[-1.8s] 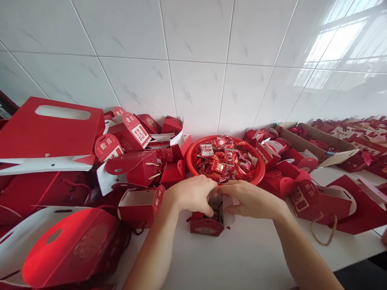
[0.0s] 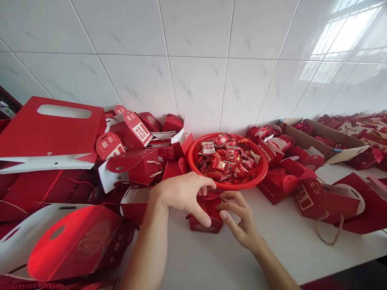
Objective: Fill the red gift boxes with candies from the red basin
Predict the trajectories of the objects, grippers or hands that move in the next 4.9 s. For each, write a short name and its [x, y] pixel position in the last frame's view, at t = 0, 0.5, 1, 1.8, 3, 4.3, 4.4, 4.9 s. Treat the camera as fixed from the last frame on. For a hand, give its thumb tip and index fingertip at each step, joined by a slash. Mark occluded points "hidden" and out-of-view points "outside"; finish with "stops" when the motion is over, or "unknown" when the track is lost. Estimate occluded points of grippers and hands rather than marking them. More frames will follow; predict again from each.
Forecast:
small red gift box with cord handle: [206, 214] [205, 213] [206, 213] [219, 221] [235, 220] [243, 219] [243, 219] [272, 229]
left hand: [208, 226]/[215, 191] [204, 208]/[205, 194] [204, 207]/[205, 196] [214, 217]/[209, 204] [216, 213]/[225, 206] [250, 194]/[247, 186] [253, 197]/[251, 186] [256, 199]/[257, 187]
right hand: [220, 211]/[215, 212] [221, 209]/[220, 204] [215, 207]/[218, 196] [225, 209]/[219, 213] [245, 210]/[239, 210] [252, 202]/[248, 196] [247, 203]/[246, 193] [296, 205]/[295, 198]

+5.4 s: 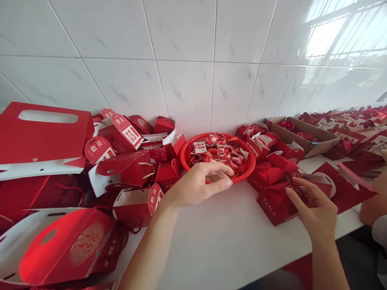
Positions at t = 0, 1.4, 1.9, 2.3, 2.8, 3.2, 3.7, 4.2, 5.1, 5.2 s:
small red gift box with white lining: [167, 175] [167, 175] [167, 175] [167, 175] [167, 175] [167, 175] [166, 178] [165, 177] [179, 195] [178, 196]
left hand: [232, 183]/[234, 177] [185, 150]/[186, 150] [185, 154]/[188, 152] [177, 152]/[179, 148] [176, 153]/[179, 151] [175, 165]/[177, 158] [166, 161]/[175, 156] [166, 167]/[173, 162] [180, 179]/[190, 172] [180, 175]/[190, 172]
right hand: [285, 187]/[290, 178] [194, 215]/[190, 213] [185, 240]/[175, 241] [183, 218]/[174, 220] [189, 215]/[180, 217] [192, 209]/[183, 210] [190, 211]/[182, 212] [192, 209]/[182, 210] [191, 196]/[191, 179] [192, 195]/[190, 187]

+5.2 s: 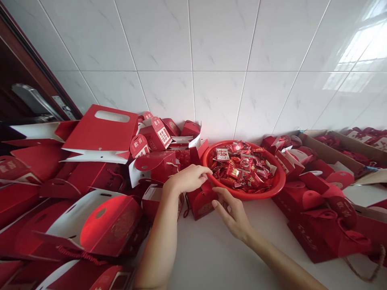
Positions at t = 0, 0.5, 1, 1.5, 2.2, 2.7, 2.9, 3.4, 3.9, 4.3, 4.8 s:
small red gift box with white lining: [203, 199] [202, 200] [206, 208] [223, 217] [222, 220] [220, 216] stops
handful of red and white wrapped candies: hidden hidden hidden hidden hidden hidden hidden [248, 160] [230, 154] [220, 147] [210, 146]
left hand: [203, 179]/[212, 176] [197, 187]/[210, 177] [199, 203]/[219, 183] [206, 206]/[231, 193] [204, 197]/[208, 197] [204, 194]/[212, 200] [207, 196]/[216, 203] [219, 190]/[227, 190] [232, 150]/[233, 149] [229, 143]/[228, 150] [220, 142]/[217, 148]
right hand: [213, 201]/[212, 192] [211, 204]/[214, 210] [216, 224]/[213, 201] [238, 239]/[247, 211] [240, 240]/[248, 213] [245, 214]/[243, 208] [248, 169]/[249, 167] [246, 158]/[248, 153] [230, 159]/[229, 141] [238, 149]/[237, 149] [242, 161]/[235, 160]

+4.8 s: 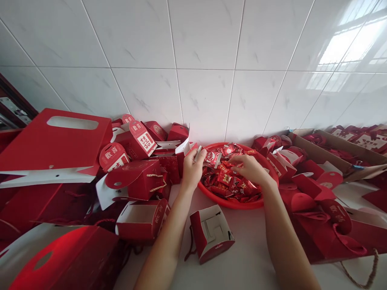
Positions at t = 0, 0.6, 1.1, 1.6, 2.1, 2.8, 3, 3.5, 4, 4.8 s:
handful of red and white wrapped candies: [198, 153] [203, 158] [206, 163] [203, 162] [203, 163] [203, 161] [202, 162] [209, 162] stops
left hand: [208, 149]/[206, 155] [214, 154]/[210, 159] [210, 153]/[206, 156] [207, 152]/[205, 154] [207, 152]/[205, 154] [206, 152]/[204, 154] [205, 152]/[204, 154] [221, 161]/[217, 158] [216, 158]/[216, 152] unknown
right hand: [233, 167]/[227, 166] [227, 182]/[222, 179] [235, 167]/[235, 165] [224, 181]/[206, 177] [218, 183]/[213, 188] [210, 178]/[212, 185] [218, 170]/[217, 176] [233, 151]/[237, 156] [234, 158]/[230, 156] [222, 160]/[221, 154]

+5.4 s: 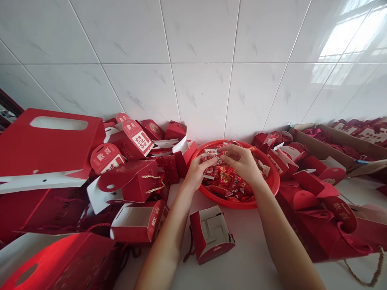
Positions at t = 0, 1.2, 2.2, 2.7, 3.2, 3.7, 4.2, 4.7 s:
handful of red and white wrapped candies: [209, 164] [204, 163] stops
red candy packet with gold print: hidden hidden hidden hidden [225, 156] [213, 160] [202, 158] [202, 158]
left hand: [219, 157]/[215, 157] [212, 154]/[209, 155] [206, 151]/[205, 151] [200, 148]/[201, 151] unknown
right hand: [219, 155]/[219, 152] [218, 187]/[221, 187] [224, 157]/[224, 164] [237, 170]/[227, 163] [228, 151]/[232, 153] [215, 153]/[223, 157] [231, 159]/[225, 159] [230, 171]/[219, 171]

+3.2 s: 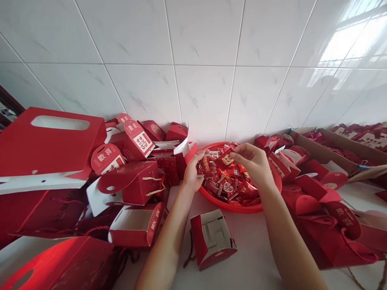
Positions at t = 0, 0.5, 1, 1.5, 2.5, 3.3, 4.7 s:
handful of red and white wrapped candies: [204, 166] [206, 167] [203, 166] [203, 165] [185, 169] [199, 179] [210, 179]
red candy packet with gold print: [228, 159] [216, 162] [205, 161] [204, 160] [195, 159] [218, 181] [213, 243]
small orange-red wrapped candy: hidden hidden hidden [226, 173] [218, 205] [208, 239] hidden
right hand: [230, 154]/[234, 155] [217, 155]/[226, 159] [233, 161]/[227, 161] [232, 174]/[220, 174] [221, 200]/[217, 197] [228, 176]/[232, 177] [211, 178]/[216, 170]

